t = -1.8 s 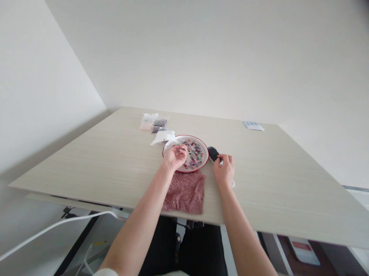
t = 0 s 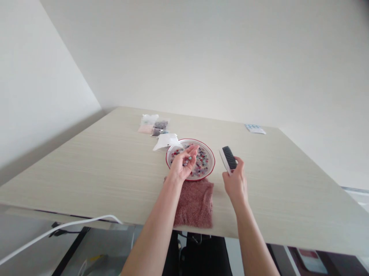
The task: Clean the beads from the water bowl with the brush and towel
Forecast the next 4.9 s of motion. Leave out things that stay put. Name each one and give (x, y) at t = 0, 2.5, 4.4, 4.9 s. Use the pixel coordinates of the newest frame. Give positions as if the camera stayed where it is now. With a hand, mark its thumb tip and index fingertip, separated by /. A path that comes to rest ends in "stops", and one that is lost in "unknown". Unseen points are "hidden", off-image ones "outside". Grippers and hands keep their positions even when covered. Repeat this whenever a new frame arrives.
white and mint scrub brush: (229, 164) (198, 158) (188, 171) (196, 163)
left hand: (192, 155)/(193, 145) (187, 148)/(193, 144) stops
right hand: (227, 171)/(233, 156) (197, 158)/(206, 147) (190, 165)/(200, 156) (193, 166)/(203, 158)

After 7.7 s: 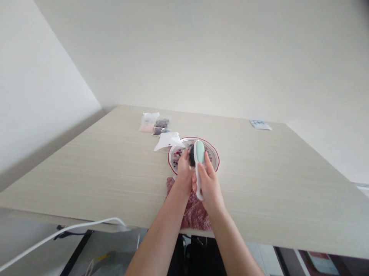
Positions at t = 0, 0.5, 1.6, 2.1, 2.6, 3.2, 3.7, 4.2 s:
white and mint scrub brush: (198, 163) (196, 164) (208, 159) (208, 162) (191, 170) (194, 174) (200, 162) (217, 156)
right hand: (196, 168)/(206, 157) (195, 167)/(199, 151) (209, 165)/(215, 147) (210, 166)/(215, 152) (194, 168)/(201, 156) (196, 169)/(204, 157) (198, 167)/(206, 156) (213, 159)/(223, 146)

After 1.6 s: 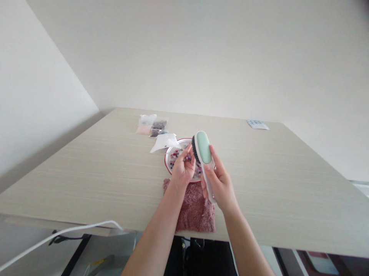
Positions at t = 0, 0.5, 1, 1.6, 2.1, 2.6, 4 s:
white and mint scrub brush: (204, 159) (204, 163) (188, 172) (191, 175) (196, 163) (213, 156) (229, 172)
right hand: (205, 166)/(212, 147) (207, 166)/(212, 153) (190, 169)/(198, 157) (193, 170)/(202, 158) (194, 167)/(203, 156) (210, 159)/(220, 146) (218, 190)/(215, 185)

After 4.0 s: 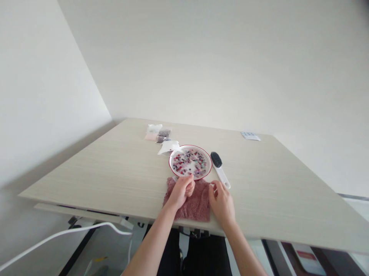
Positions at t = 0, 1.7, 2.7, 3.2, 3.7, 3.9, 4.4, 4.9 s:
dusty pink towel: (193, 202) hidden (198, 180) (204, 171) (202, 171) (198, 171) (196, 171) (195, 167)
handful of small beads: hidden hidden (192, 177) (205, 168) (203, 170) (198, 170) hidden hidden
left hand: (193, 176)/(187, 190) (206, 170)/(205, 184) (168, 157)/(185, 150) (183, 168)/(176, 159) (191, 169)/(187, 160) (188, 167)/(187, 157) (194, 173)/(194, 168) (193, 170)/(193, 164)

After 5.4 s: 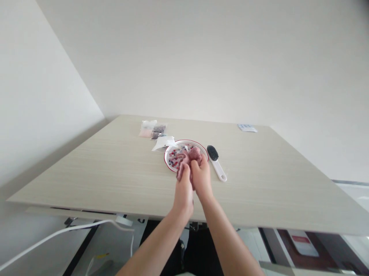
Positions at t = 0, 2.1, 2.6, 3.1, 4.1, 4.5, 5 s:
dusty pink towel: (189, 161) (190, 166) (193, 168) (194, 167) (196, 173) (201, 170) (177, 174)
left hand: (187, 163)/(188, 157) (187, 168)/(189, 166) (187, 169)/(192, 163) (191, 166)/(188, 157) (159, 169)/(159, 157) (192, 165)/(194, 156) (179, 179)/(174, 164)
right hand: (193, 163)/(191, 158) (194, 162)/(197, 174) (206, 158)/(200, 164) (204, 165)/(196, 157) (216, 170)/(207, 159) (196, 177)/(191, 166) (166, 192)/(170, 166)

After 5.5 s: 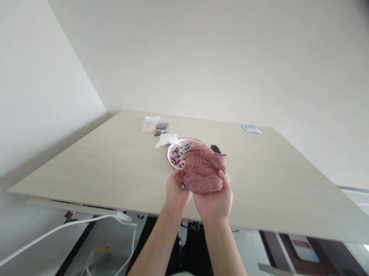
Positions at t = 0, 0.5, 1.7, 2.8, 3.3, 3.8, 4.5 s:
dusty pink towel: (203, 169) (203, 182) (185, 191) (187, 196) stops
handful of small beads: hidden hidden (165, 172) (169, 144) (167, 139) (167, 139) hidden
right hand: (219, 170)/(213, 160) (217, 179)/(208, 168) (180, 199)/(183, 184) (177, 137)/(175, 142) (176, 136)/(175, 142) (175, 136)/(175, 142) (225, 155)/(223, 152)

